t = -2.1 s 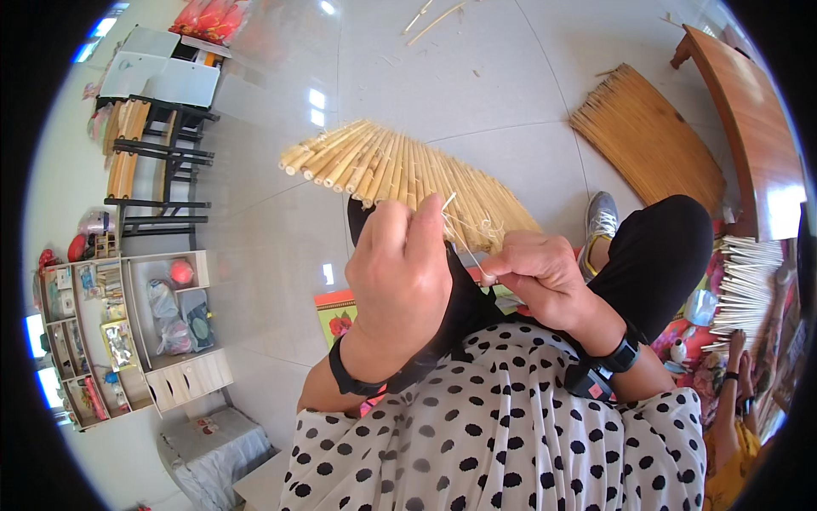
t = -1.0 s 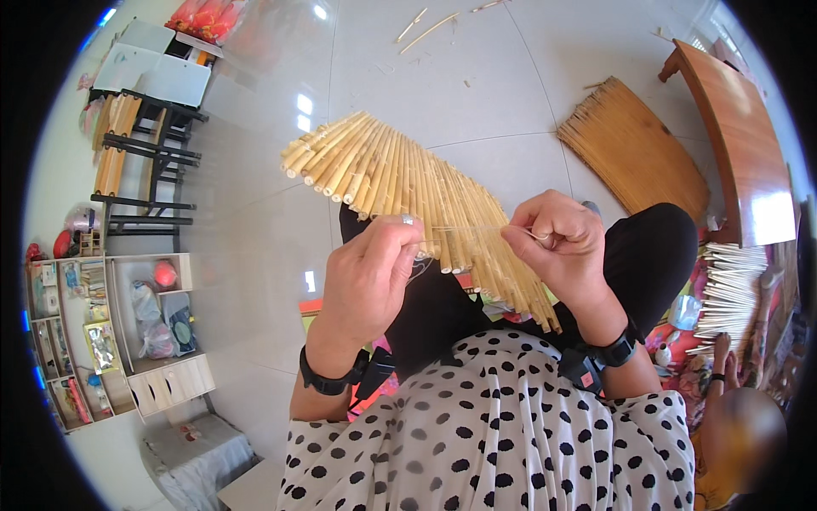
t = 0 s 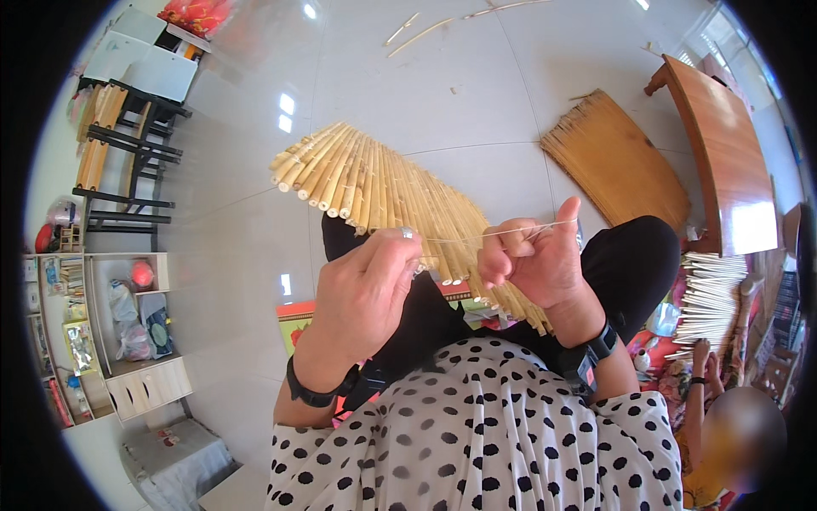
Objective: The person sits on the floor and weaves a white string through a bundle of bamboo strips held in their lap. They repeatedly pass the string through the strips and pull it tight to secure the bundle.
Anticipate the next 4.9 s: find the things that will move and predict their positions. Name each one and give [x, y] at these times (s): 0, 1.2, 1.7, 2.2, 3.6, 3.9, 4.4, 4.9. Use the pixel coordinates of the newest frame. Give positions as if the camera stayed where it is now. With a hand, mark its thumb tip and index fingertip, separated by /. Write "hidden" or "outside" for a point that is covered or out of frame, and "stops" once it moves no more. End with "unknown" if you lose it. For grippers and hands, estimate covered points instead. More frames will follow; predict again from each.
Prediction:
bamboo strip panel: [408, 204] [409, 201] [384, 185] [397, 187] [443, 159] [445, 173] [424, 183] [421, 185]
white string with needle: [460, 238] [491, 266] [339, 240] [379, 206] [365, 258] [370, 298] [408, 313] [405, 313]
left hand: [404, 257]/[409, 252] [426, 294]/[431, 288] [263, 310]/[267, 309] [285, 190]/[291, 188] [343, 345]/[345, 332] [377, 339]/[380, 313] [416, 272]/[413, 275] [400, 279]/[390, 236]
right hand: [588, 191]/[534, 255] [547, 176]/[518, 228] [503, 163]/[486, 221] [481, 203]/[489, 257] [470, 224]/[479, 201] [476, 236]/[486, 220] [460, 264]/[483, 247] [458, 279]/[480, 266]

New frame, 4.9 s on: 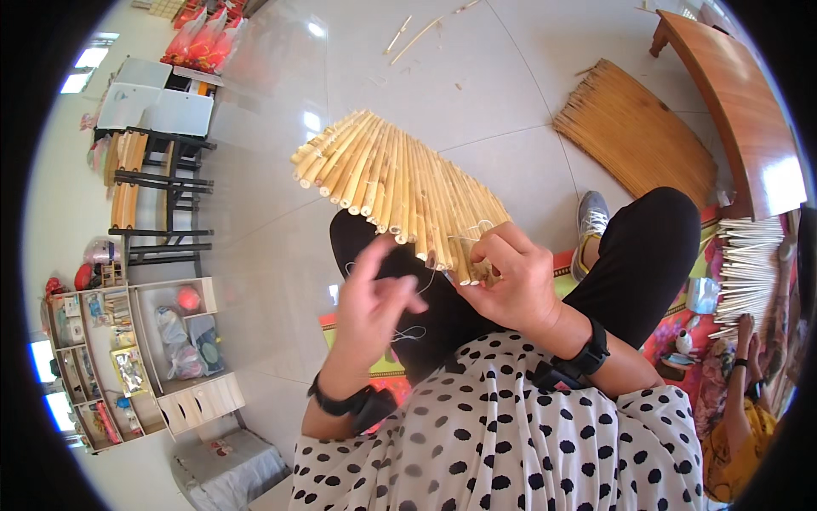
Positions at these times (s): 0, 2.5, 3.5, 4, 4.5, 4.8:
bamboo strip panel: [415, 192] [415, 203] [402, 203] [451, 184] [470, 159] [482, 147]
white string with needle: [415, 313] [410, 319] [382, 292] [379, 267] stops
left hand: [407, 282]/[395, 243] [360, 280]/[372, 309] [382, 349]/[384, 335] [433, 349]/[428, 345] [433, 346]/[429, 342] [425, 343]/[420, 339]
right hand: [464, 277]/[481, 263] [434, 293]/[437, 246] [452, 261]/[451, 226] [480, 214]/[480, 186] [513, 168]/[513, 147] [532, 157]/[528, 142]

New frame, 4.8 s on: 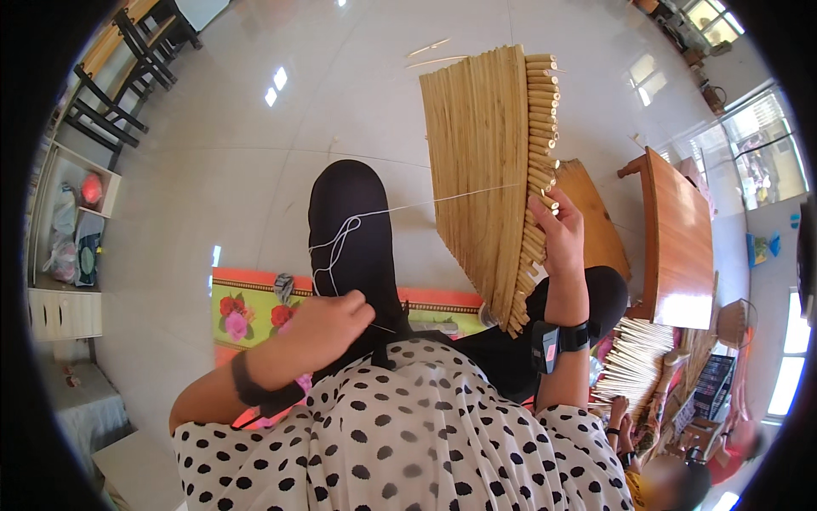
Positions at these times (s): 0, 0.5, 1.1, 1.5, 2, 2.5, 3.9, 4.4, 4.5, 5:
bamboo strip panel: [492, 172] [496, 186] [479, 199] [479, 196] [475, 196] [474, 197] [474, 197] [465, 199] [459, 202] [425, 207]
white string with needle: [345, 230] [345, 225] [346, 218] [350, 217] [349, 218] hidden [351, 216] [357, 209] [358, 208] [332, 212]
right hand: [529, 200]/[527, 187] [538, 206]/[534, 204] [529, 232]/[529, 226] [531, 231]/[530, 223] [529, 230]/[528, 219] [528, 230]/[527, 226] [523, 234]/[523, 229] [494, 252]/[494, 233] [485, 259]/[484, 230] [445, 313]/[443, 245]

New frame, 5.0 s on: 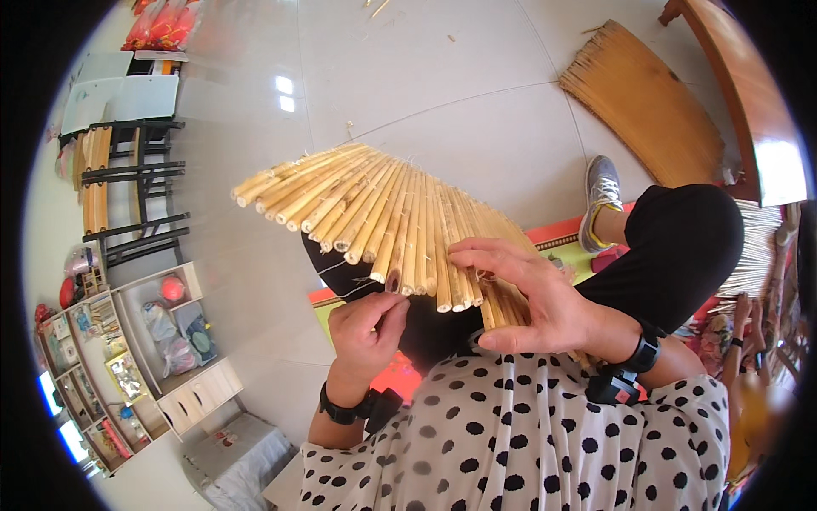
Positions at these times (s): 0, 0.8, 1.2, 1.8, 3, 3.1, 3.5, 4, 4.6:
bamboo strip panel: [415, 224] [416, 218] [416, 220] [417, 221] [419, 216] [421, 217] [424, 209] [488, 154] [523, 126]
white string with needle: [332, 268] [322, 279] hidden hidden [332, 266] [333, 266] [356, 252] [376, 227] [376, 227]
left hand: [401, 301]/[401, 297] [391, 298]/[388, 297] [389, 304]/[387, 304] [393, 301]/[395, 296] [412, 283]/[384, 243] [419, 284]/[386, 240] [406, 280]/[382, 266] [552, 313]/[520, 215] [507, 239]/[508, 166]
right hand: [479, 349]/[459, 256] [482, 350]/[450, 246] [482, 351]/[449, 247] [485, 351]/[451, 247] [484, 347]/[447, 246] [486, 346]/[447, 246] [482, 300]/[459, 219] [536, 180]/[517, 154] [606, 113]/[602, 42]

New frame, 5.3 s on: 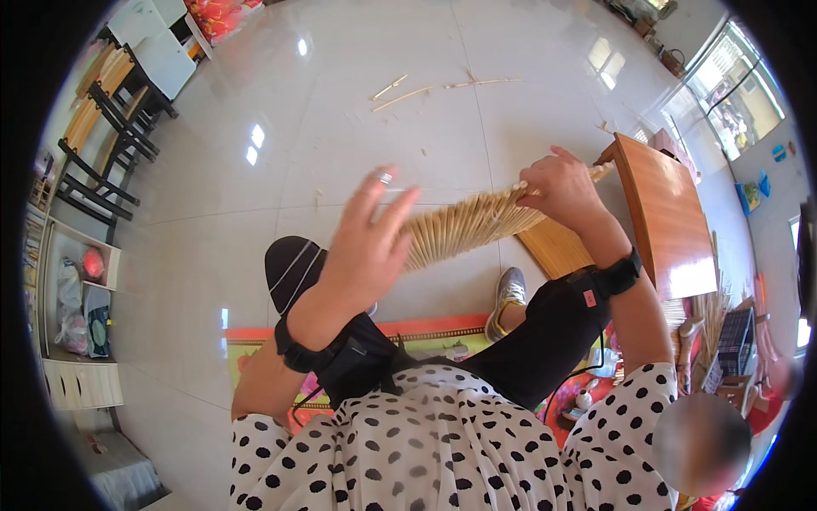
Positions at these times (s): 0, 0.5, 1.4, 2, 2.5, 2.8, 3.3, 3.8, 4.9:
bamboo strip panel: [479, 220] [426, 105] [475, 248] [487, 259] [483, 262] [488, 263] [487, 255] [485, 261] [489, 263]
white string with needle: [300, 268] [300, 268] [495, 203] [494, 217] [418, 232] [330, 271] [382, 287] [320, 241] [317, 259]
left hand: [396, 235]/[413, 193] [418, 210]/[419, 172] [509, 249]/[504, 247] [480, 227]/[480, 234] [348, 173]/[351, 173] [124, 227]/[128, 228] [499, 261]/[498, 253] [201, 227]/[200, 219] [486, 266]/[488, 268]
right hand: [519, 200]/[531, 188] [531, 143]/[551, 146] [524, 258]/[527, 270] [522, 247]/[531, 260] [527, 247]/[535, 264] [522, 249]/[531, 262] [519, 252]/[527, 263] [523, 258]/[527, 260] [524, 256]/[525, 259]

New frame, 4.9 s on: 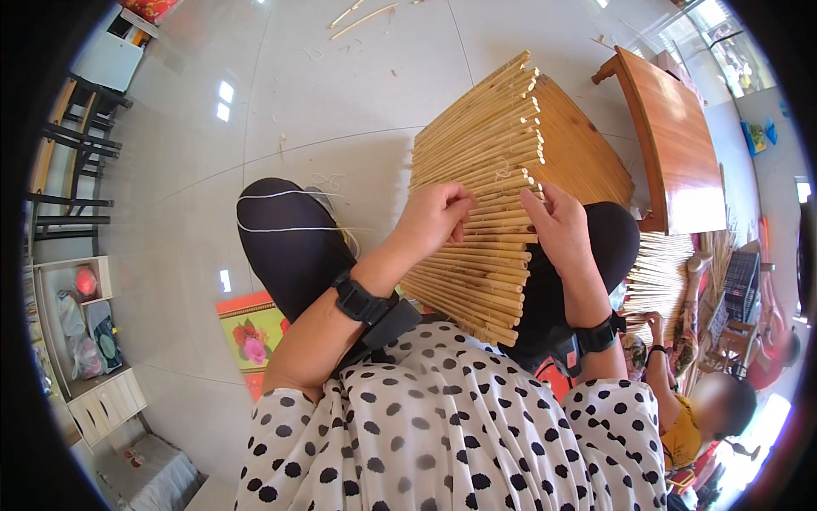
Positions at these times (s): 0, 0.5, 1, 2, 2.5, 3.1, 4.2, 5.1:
white string with needle: [274, 224] [281, 227] [282, 232] [274, 250] [281, 242] [295, 225] [306, 236] [306, 233]
left hand: [473, 206]/[477, 207] [482, 201]/[482, 192] [482, 204]/[483, 192] [477, 243]/[482, 234] [477, 202]/[477, 190] [486, 175]/[497, 185] [491, 208]/[490, 210] [492, 200]/[489, 200]
right hand: [521, 194]/[521, 195] [521, 195]/[522, 192] [522, 193]/[522, 192] [529, 196]/[524, 198] [522, 196]/[520, 196] [525, 195]/[525, 211] stops

